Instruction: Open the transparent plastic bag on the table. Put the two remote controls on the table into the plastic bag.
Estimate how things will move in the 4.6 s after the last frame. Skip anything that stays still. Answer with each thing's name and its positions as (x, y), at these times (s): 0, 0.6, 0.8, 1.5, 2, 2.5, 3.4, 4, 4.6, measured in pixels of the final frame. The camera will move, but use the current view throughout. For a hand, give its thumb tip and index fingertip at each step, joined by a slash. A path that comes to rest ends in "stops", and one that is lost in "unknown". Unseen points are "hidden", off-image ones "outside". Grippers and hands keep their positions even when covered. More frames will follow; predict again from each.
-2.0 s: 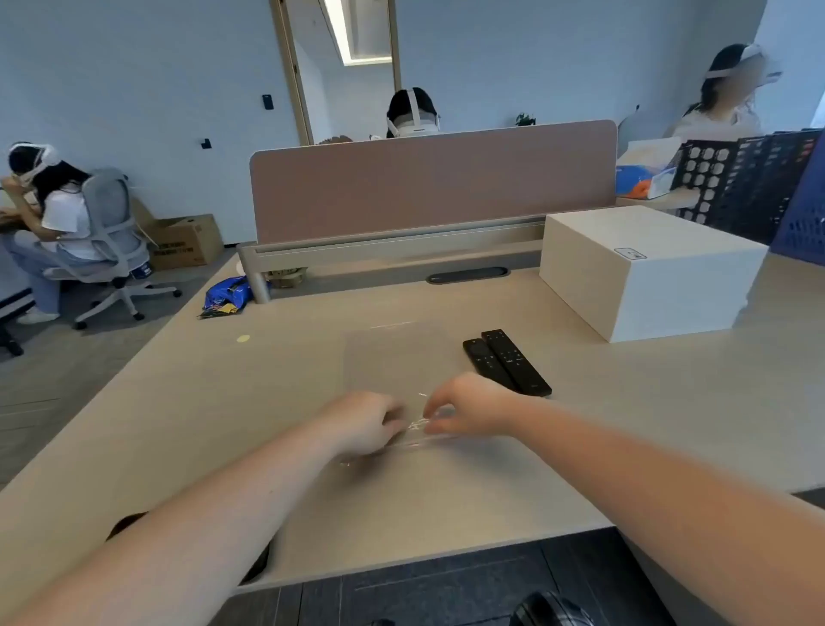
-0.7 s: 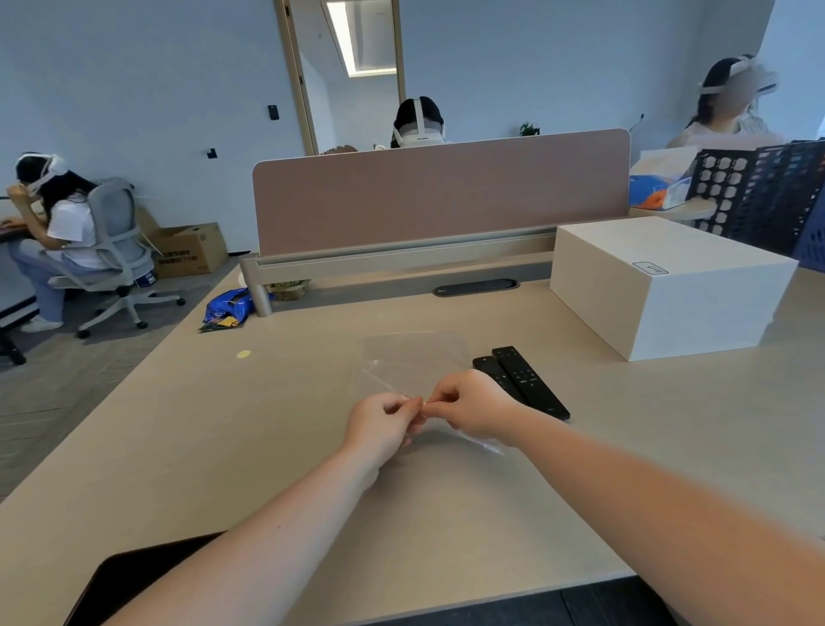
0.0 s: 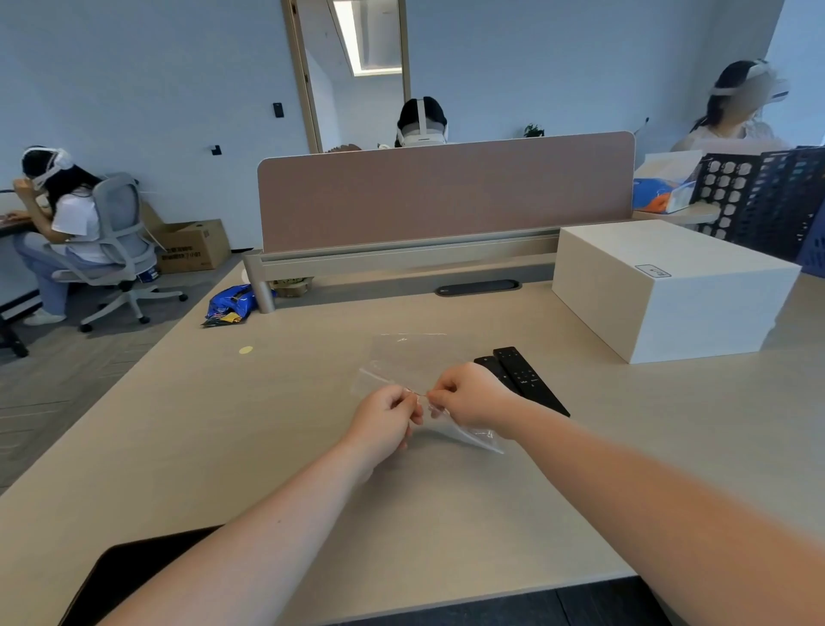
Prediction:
transparent zip plastic bag: (423, 385) (426, 390) (424, 387) (435, 378) (406, 375) (410, 372) (413, 377) (404, 383) (409, 372)
shorter black remote control: (498, 376) (498, 376) (498, 376) hidden hidden hidden (494, 379) (438, 384) (444, 415)
left hand: (409, 396)/(420, 411) (409, 398)/(424, 406) (412, 399)/(421, 412) (389, 432)/(395, 450) (373, 396)/(383, 376) (357, 400)/(369, 394) (378, 399)/(378, 383) (383, 388)/(371, 403) (382, 380)/(377, 394)
right hand: (429, 389)/(434, 410) (408, 384)/(420, 407) (422, 385)/(423, 398) (477, 330)/(482, 342) (436, 369)/(441, 376) (471, 372)/(445, 356) (515, 404)/(517, 398) (469, 411)/(461, 400) (471, 429)/(468, 436)

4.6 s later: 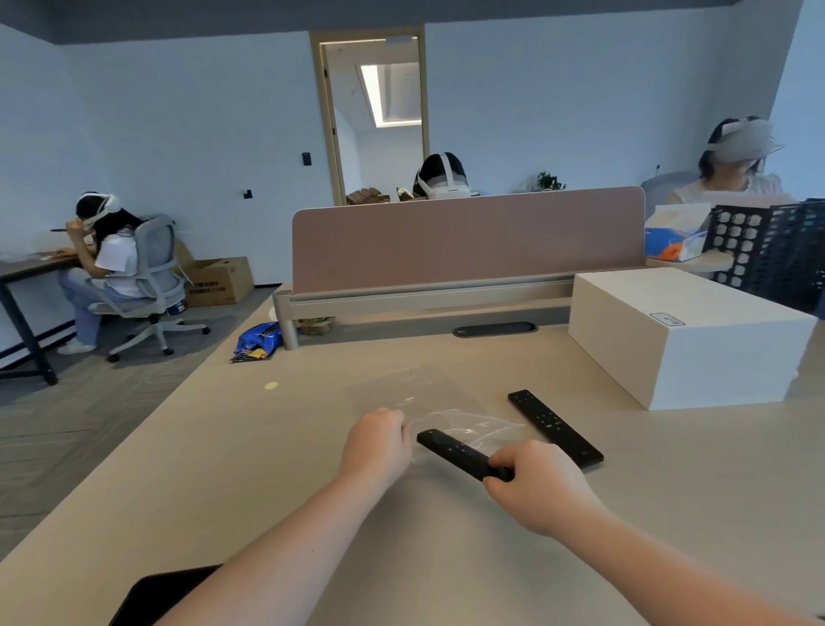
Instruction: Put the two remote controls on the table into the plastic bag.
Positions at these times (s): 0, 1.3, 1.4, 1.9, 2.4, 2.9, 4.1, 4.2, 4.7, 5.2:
transparent zip plastic bag: (429, 413) (400, 402) (398, 400) (403, 404) (407, 411) (405, 411) (400, 406) stops
shorter black remote control: (464, 457) (381, 410) stops
longer black remote control: (556, 428) (556, 428) (556, 428) (556, 428) (550, 424) (503, 411) (408, 415) (410, 413) (394, 394) (400, 401)
left hand: (403, 420)/(398, 434) (401, 432)/(397, 448) (401, 432)/(396, 448) (402, 432)/(396, 447) (404, 426)/(400, 436) (400, 423)/(396, 438) (392, 429)/(385, 446) (394, 431)/(387, 445) (395, 436)/(387, 450) (395, 457)/(391, 433)
right hand: (491, 472)/(487, 479) (415, 442)/(414, 449) (417, 436)/(414, 446) (426, 439)/(429, 444) (546, 446)/(567, 433) (523, 433)/(523, 407) (431, 442)/(428, 431) (442, 438)/(432, 427) (421, 443)/(407, 439) (490, 435)/(457, 388)

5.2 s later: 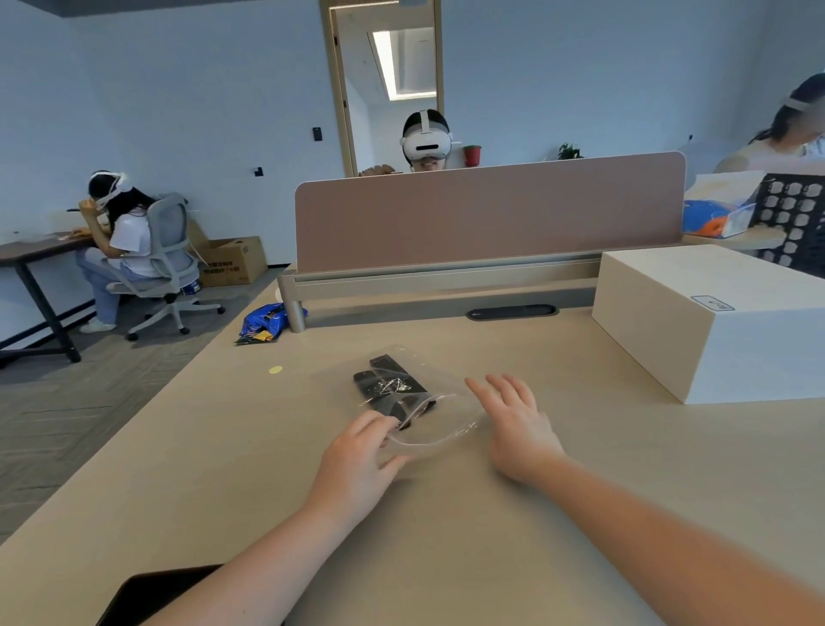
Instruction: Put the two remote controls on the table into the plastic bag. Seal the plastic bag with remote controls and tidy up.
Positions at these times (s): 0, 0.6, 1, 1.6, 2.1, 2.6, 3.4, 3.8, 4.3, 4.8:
transparent zip plastic bag: (406, 398) (411, 410) (407, 410) (408, 407) (408, 407) (407, 404) (404, 409) (407, 408) (409, 410) (418, 422)
left hand: (402, 452)/(398, 425) (379, 482)/(386, 469) (364, 474)/(365, 479) (376, 465)/(373, 473) (367, 481)/(372, 482) (369, 464)/(365, 477) (357, 495)/(361, 493) (359, 504)/(362, 496) (359, 507)/(363, 499) (384, 464)/(370, 469)
right hand: (506, 429)/(471, 377) (495, 440)/(498, 446) (434, 479)/(428, 440) (408, 460)/(411, 468) (422, 458)/(414, 465) (396, 447)/(407, 461) (466, 439)/(468, 455) (524, 460)/(506, 454) (531, 455)/(507, 441) (552, 421)/(517, 395)

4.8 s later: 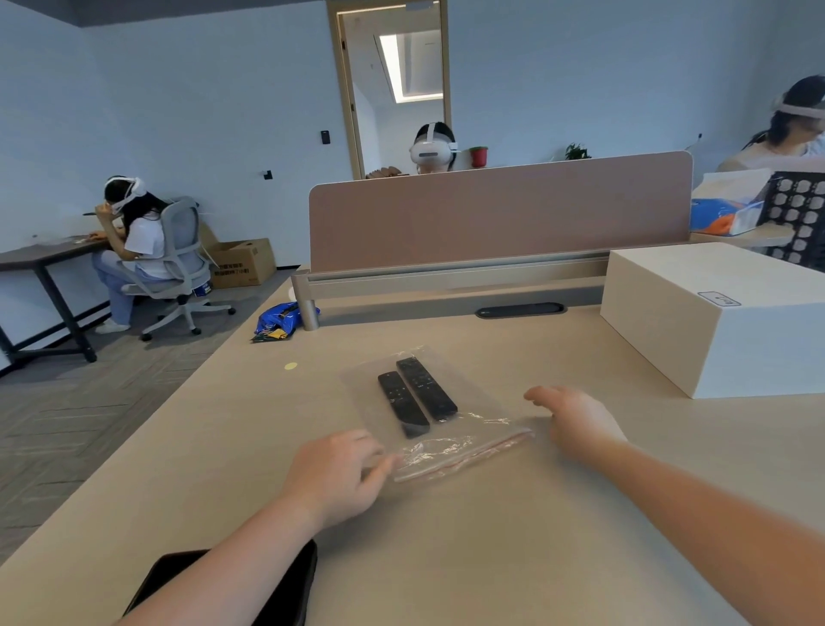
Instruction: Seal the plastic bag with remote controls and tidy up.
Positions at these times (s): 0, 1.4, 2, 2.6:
transparent zip plastic bag: (432, 413) (514, 381) (572, 354) (578, 360)
shorter black remote control: (404, 404) (497, 368) (562, 345) (562, 345)
longer black remote control: (427, 388) (519, 360) (582, 340) (583, 340)
left hand: (399, 452)/(386, 459) (470, 360)/(474, 356) (532, 334)/(533, 332) (551, 345)/(535, 333)
right hand: (561, 414)/(527, 389) (555, 354)/(555, 353) (623, 333)/(618, 330) (626, 343)/(622, 340)

